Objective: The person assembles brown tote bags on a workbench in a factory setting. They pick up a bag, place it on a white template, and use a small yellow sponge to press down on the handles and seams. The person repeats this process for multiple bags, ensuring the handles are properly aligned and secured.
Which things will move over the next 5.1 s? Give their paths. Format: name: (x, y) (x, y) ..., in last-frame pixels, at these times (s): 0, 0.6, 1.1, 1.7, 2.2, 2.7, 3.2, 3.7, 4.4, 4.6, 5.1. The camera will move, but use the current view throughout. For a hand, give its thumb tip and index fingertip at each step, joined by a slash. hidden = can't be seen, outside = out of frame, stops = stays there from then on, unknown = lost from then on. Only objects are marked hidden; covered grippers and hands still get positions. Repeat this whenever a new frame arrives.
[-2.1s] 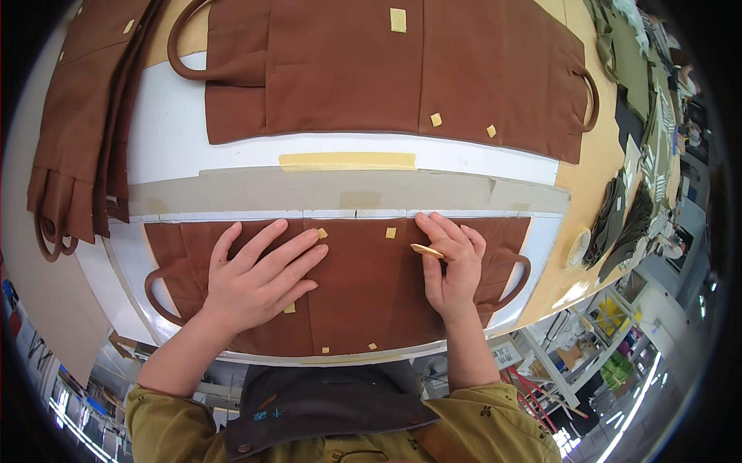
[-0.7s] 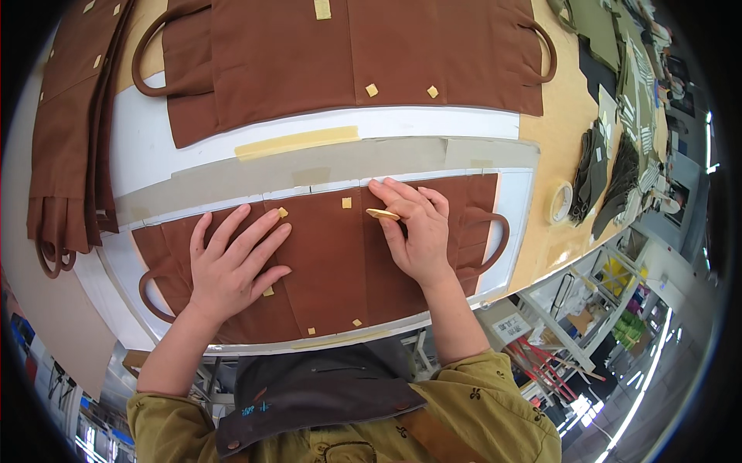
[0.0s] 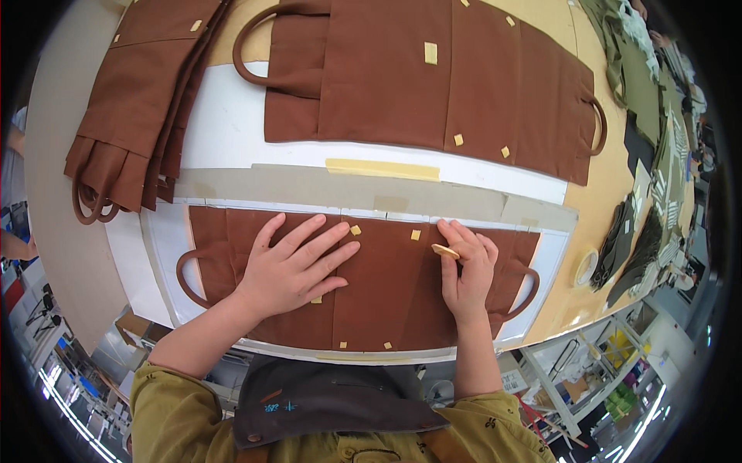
yellow-orange tailor's chalk: (445, 251) (446, 252) (442, 251) (440, 254) (441, 252) (446, 253) (450, 254) (404, 229) (398, 229) stops
right hand: (443, 249)/(449, 244) (444, 249)/(450, 242) (439, 249)/(445, 243) (438, 253)/(446, 245) (439, 251)/(445, 242) (444, 250)/(451, 245) (439, 253)/(444, 248) (399, 234)/(410, 218) stops

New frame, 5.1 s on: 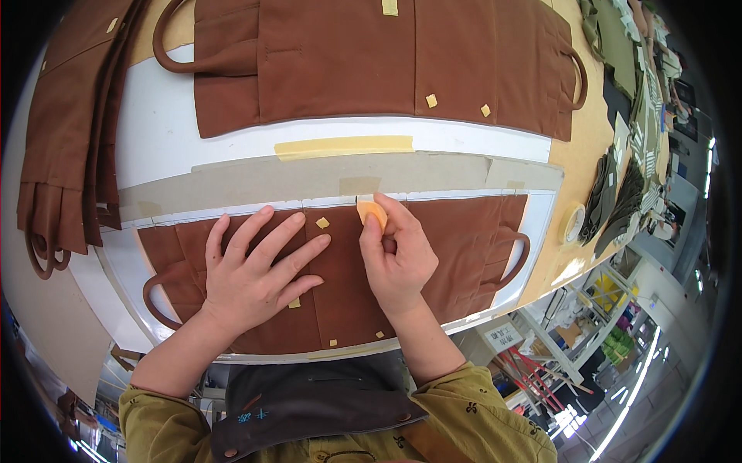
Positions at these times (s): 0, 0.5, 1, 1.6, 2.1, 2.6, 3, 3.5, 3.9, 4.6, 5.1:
yellow-orange tailor's chalk: (371, 213) (373, 212) (370, 213) (412, 280) (398, 280) (406, 289) (407, 337) stops
right hand: (367, 216)/(380, 196) (366, 218)/(380, 198) (366, 216)/(378, 196) (404, 283)/(421, 267) (392, 284)/(402, 270) (400, 299)/(414, 278) (402, 333)/(407, 333) (403, 335)/(407, 335) (405, 335)/(408, 334) (404, 332)/(405, 330) (407, 333)/(411, 334)

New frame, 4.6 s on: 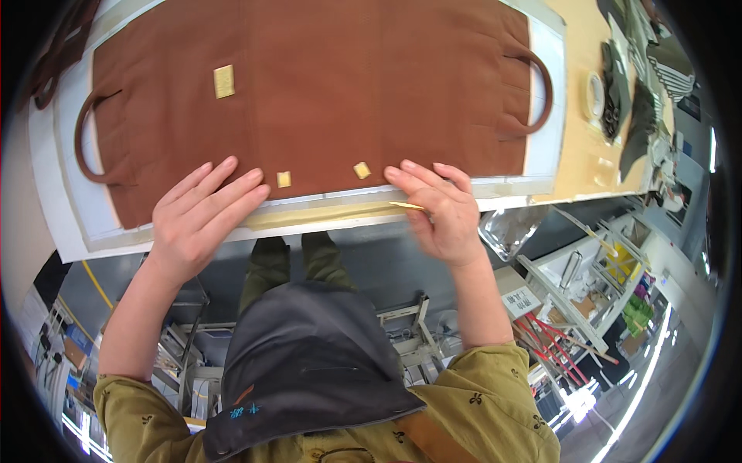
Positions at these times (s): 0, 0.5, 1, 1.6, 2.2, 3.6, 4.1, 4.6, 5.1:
yellow-orange tailor's chalk: (407, 206) (414, 206) (412, 209) (405, 208) (413, 204) (348, 202) (354, 206) (385, 209) (565, 146)
left hand: (237, 212)/(259, 185) (239, 207)/(261, 186) (237, 208)/(258, 185) (239, 211)/(265, 181) (255, 230)/(270, 181) unknown
right hand: (406, 202)/(408, 195) (410, 201)/(417, 200) (405, 204)/(410, 202) (403, 204)/(410, 203) (413, 200)/(416, 196) (342, 204)/(350, 182) (343, 210)/(356, 186) (378, 215)/(397, 181) (567, 148)/(554, 139)

